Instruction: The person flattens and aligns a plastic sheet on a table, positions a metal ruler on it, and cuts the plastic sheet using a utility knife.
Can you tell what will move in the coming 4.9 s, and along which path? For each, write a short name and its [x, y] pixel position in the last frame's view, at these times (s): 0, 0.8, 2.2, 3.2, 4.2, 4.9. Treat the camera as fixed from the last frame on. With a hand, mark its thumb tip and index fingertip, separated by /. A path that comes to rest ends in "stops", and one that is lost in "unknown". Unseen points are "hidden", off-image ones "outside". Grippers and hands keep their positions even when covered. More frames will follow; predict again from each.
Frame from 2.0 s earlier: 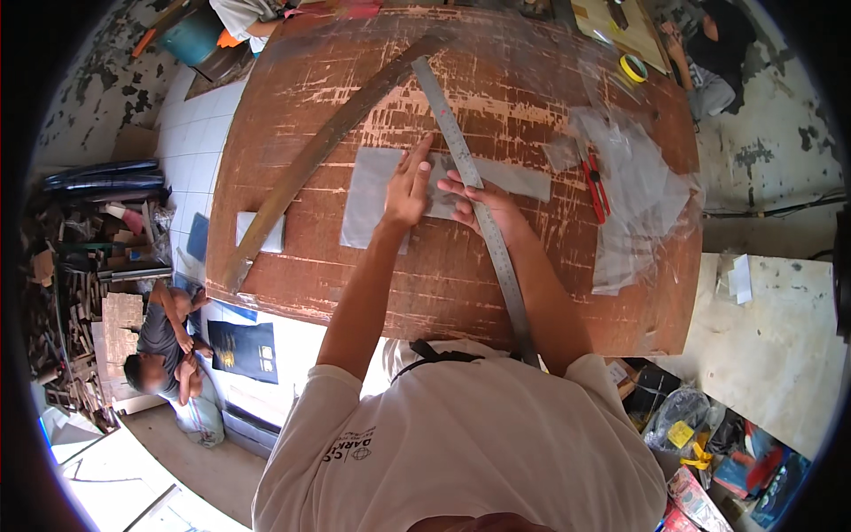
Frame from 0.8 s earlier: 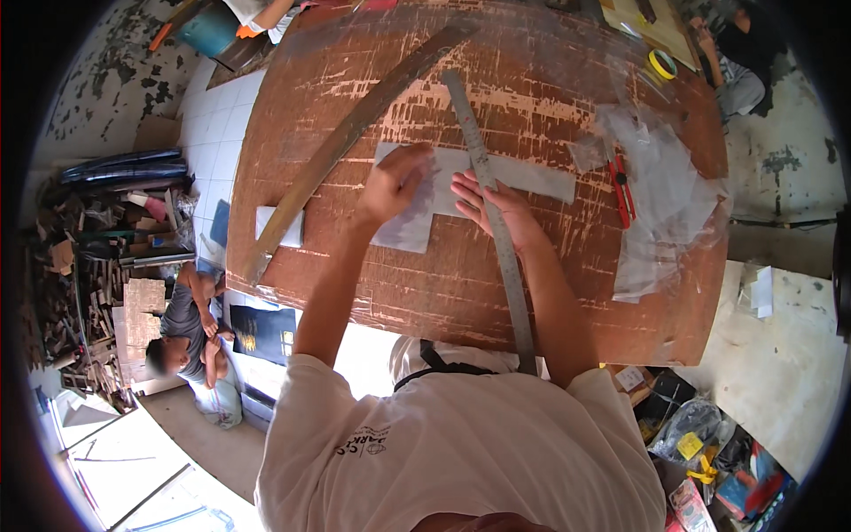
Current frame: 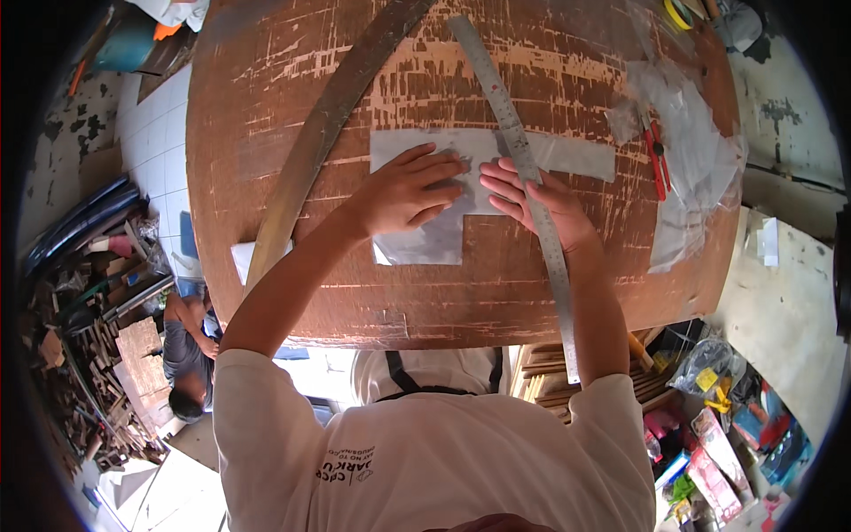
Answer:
straight steel ruler: [537, 202] [492, 279] [448, 299] [448, 298] [452, 284] [452, 289]
left hand: [441, 207]/[456, 195] [448, 207]/[454, 178] [440, 208]/[451, 175] unknown
right hand: [532, 181]/[498, 161] [477, 341]/[504, 312] [435, 339]/[458, 315] stops

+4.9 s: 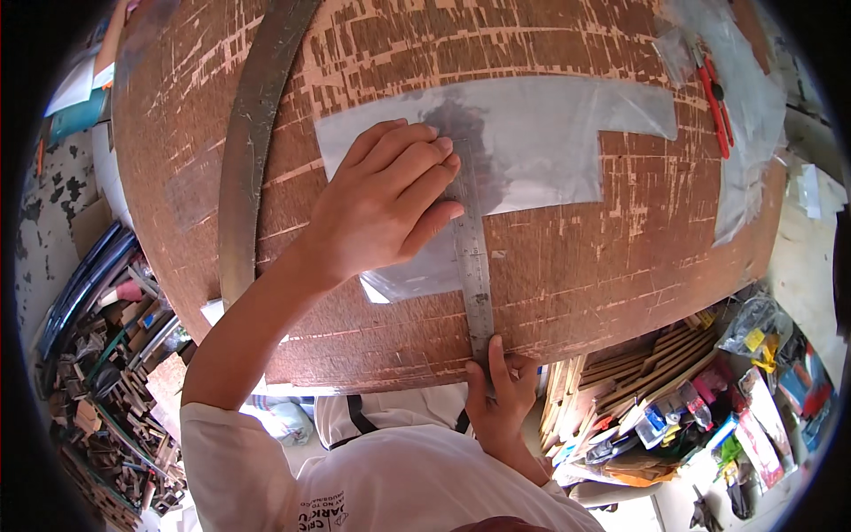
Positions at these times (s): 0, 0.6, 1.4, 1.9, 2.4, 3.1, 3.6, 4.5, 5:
red utility knife: [715, 102] [715, 102] [715, 102] [715, 102] [715, 102] [715, 102] [696, 75] [571, 127] [560, 126]
left hand: [451, 211]/[450, 169] [452, 207]/[450, 171] [447, 210]/[451, 168] [450, 209]/[449, 169] [453, 208]/[450, 169] [450, 198]/[447, 167] [452, 194]/[461, 174] [449, 213]/[457, 191] [448, 216]/[458, 198]
right hand: [471, 369]/[493, 339] [472, 378]/[496, 345] [468, 373]/[485, 355] [469, 373]/[485, 355] [473, 370]/[489, 352] [604, 281]/[611, 263] [700, 94]/[705, 72] [578, 152]/[512, 125] [583, 154]/[511, 131]

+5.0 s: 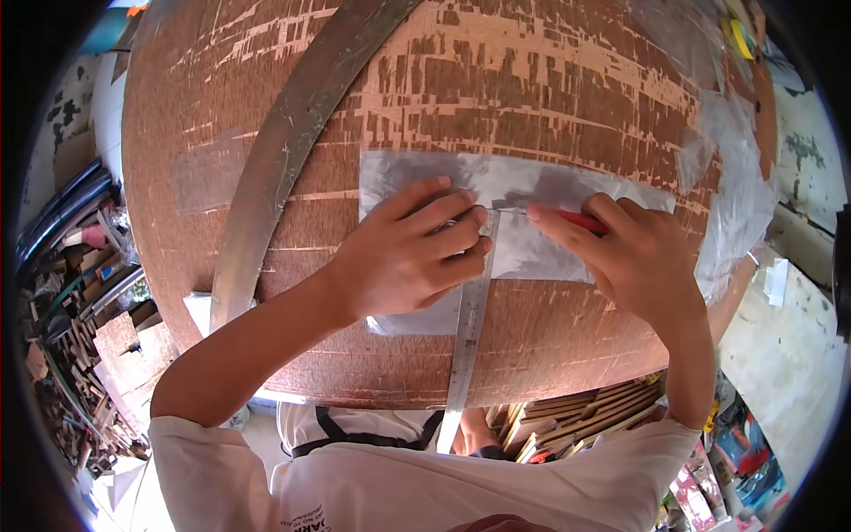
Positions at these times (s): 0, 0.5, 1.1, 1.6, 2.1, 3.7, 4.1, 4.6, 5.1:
straight steel ruler: [463, 362] [464, 360] [464, 354] [462, 354] [463, 353] [464, 360] [463, 358] [459, 322] [579, 352]
red utility knife: [582, 222] [574, 224] [572, 223] [573, 223] [578, 226] [627, 320] [479, 415] [457, 408] [529, 442]
left hand: [455, 265]/[471, 254] [456, 265]/[473, 254] [457, 266]/[469, 256] [460, 262]/[470, 257] [468, 259]/[467, 260] [461, 266]/[475, 253] [465, 253]/[477, 237] [465, 242]/[481, 229] [459, 221]/[482, 210]
right hand: [589, 241]/[538, 211] [578, 240]/[533, 218] [585, 246]/[535, 218] [587, 248]/[537, 219] [591, 249]/[539, 220] [585, 316]/[606, 293] [453, 400]/[475, 404] [439, 388]/[465, 375] [516, 416]/[543, 405]

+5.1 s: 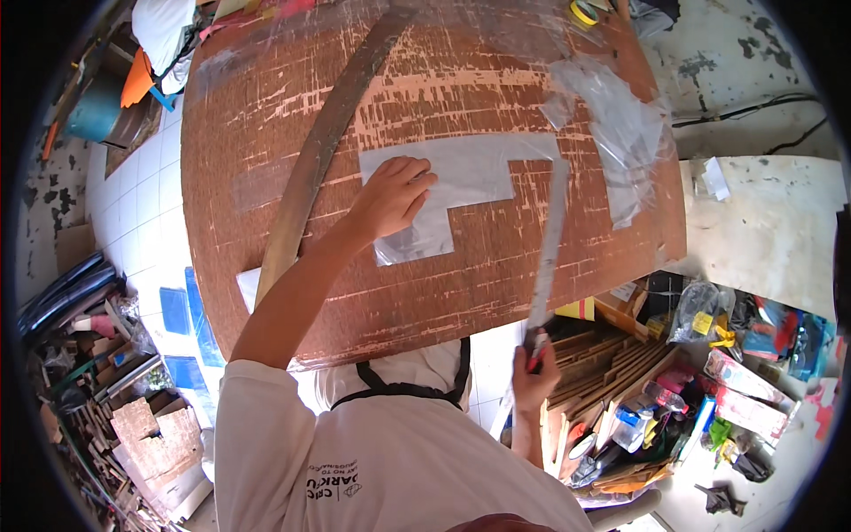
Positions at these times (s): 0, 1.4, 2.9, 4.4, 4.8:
straight steel ruler: [545, 273] [610, 170] [536, 170] [546, 169] [547, 170]
red utility knife: [536, 356] [665, 255] [608, 172] [595, 179] [595, 183]
right hand: [520, 348]/[537, 329] [649, 256]/[654, 226] [608, 179]/[584, 164] [591, 184]/[579, 165] [591, 186]/[580, 168]

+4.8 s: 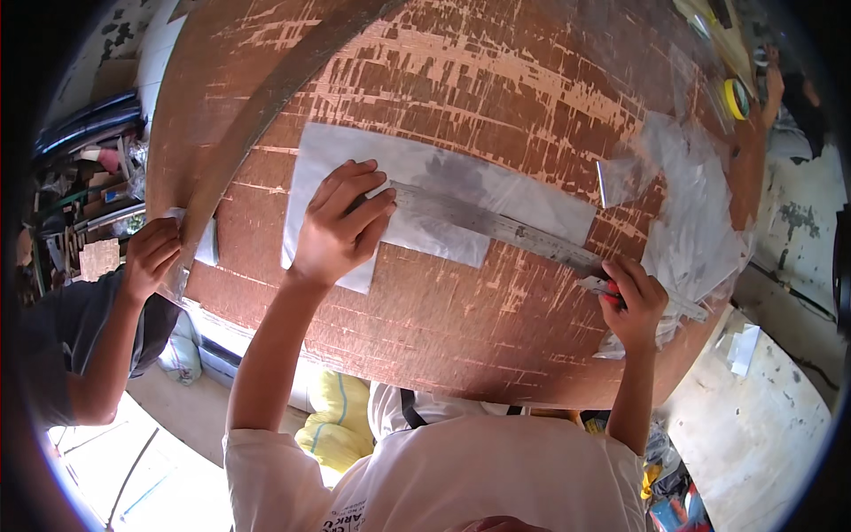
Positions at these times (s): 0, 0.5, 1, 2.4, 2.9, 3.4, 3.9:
red utility knife: [613, 291] [620, 308] [617, 295] [613, 298] [607, 298] stops
right hand: [608, 289]/[606, 264] [610, 292]/[614, 275] [605, 279]/[609, 263] [602, 278]/[613, 265] stops

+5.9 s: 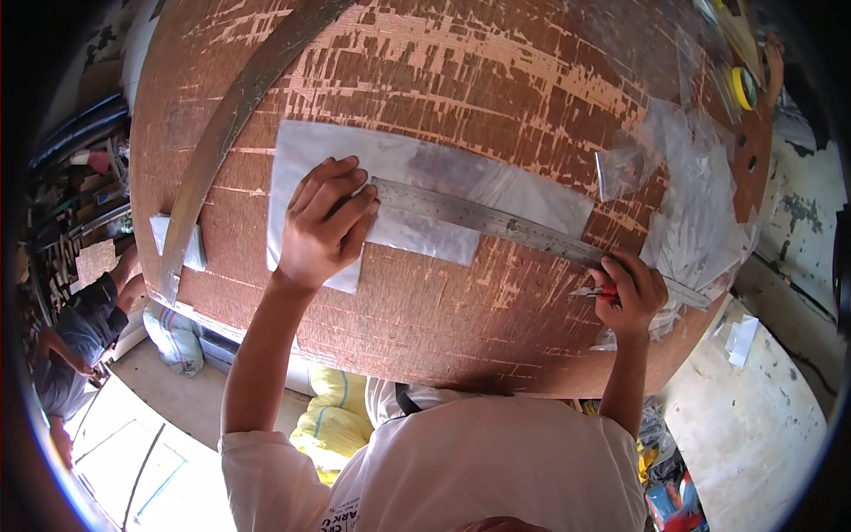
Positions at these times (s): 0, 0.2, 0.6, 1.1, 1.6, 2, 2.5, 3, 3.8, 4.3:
straight steel ruler: [553, 242] [554, 242] [552, 241] [564, 239] [577, 246] [577, 238] [579, 238] [580, 239] [565, 243] [558, 239]
red utility knife: [609, 293] [609, 292] [608, 290] [606, 278] [504, 267] [497, 246] [491, 246] [494, 247] [610, 286] [597, 282]
left hand: [366, 202]/[369, 193] [369, 203]/[369, 195] [369, 203]/[370, 197] [373, 200]/[373, 194] [374, 192]/[374, 185] [375, 189]/[374, 184] [368, 184]/[368, 181] [372, 194]/[376, 178] [368, 202]/[366, 171] [367, 205]/[372, 187]

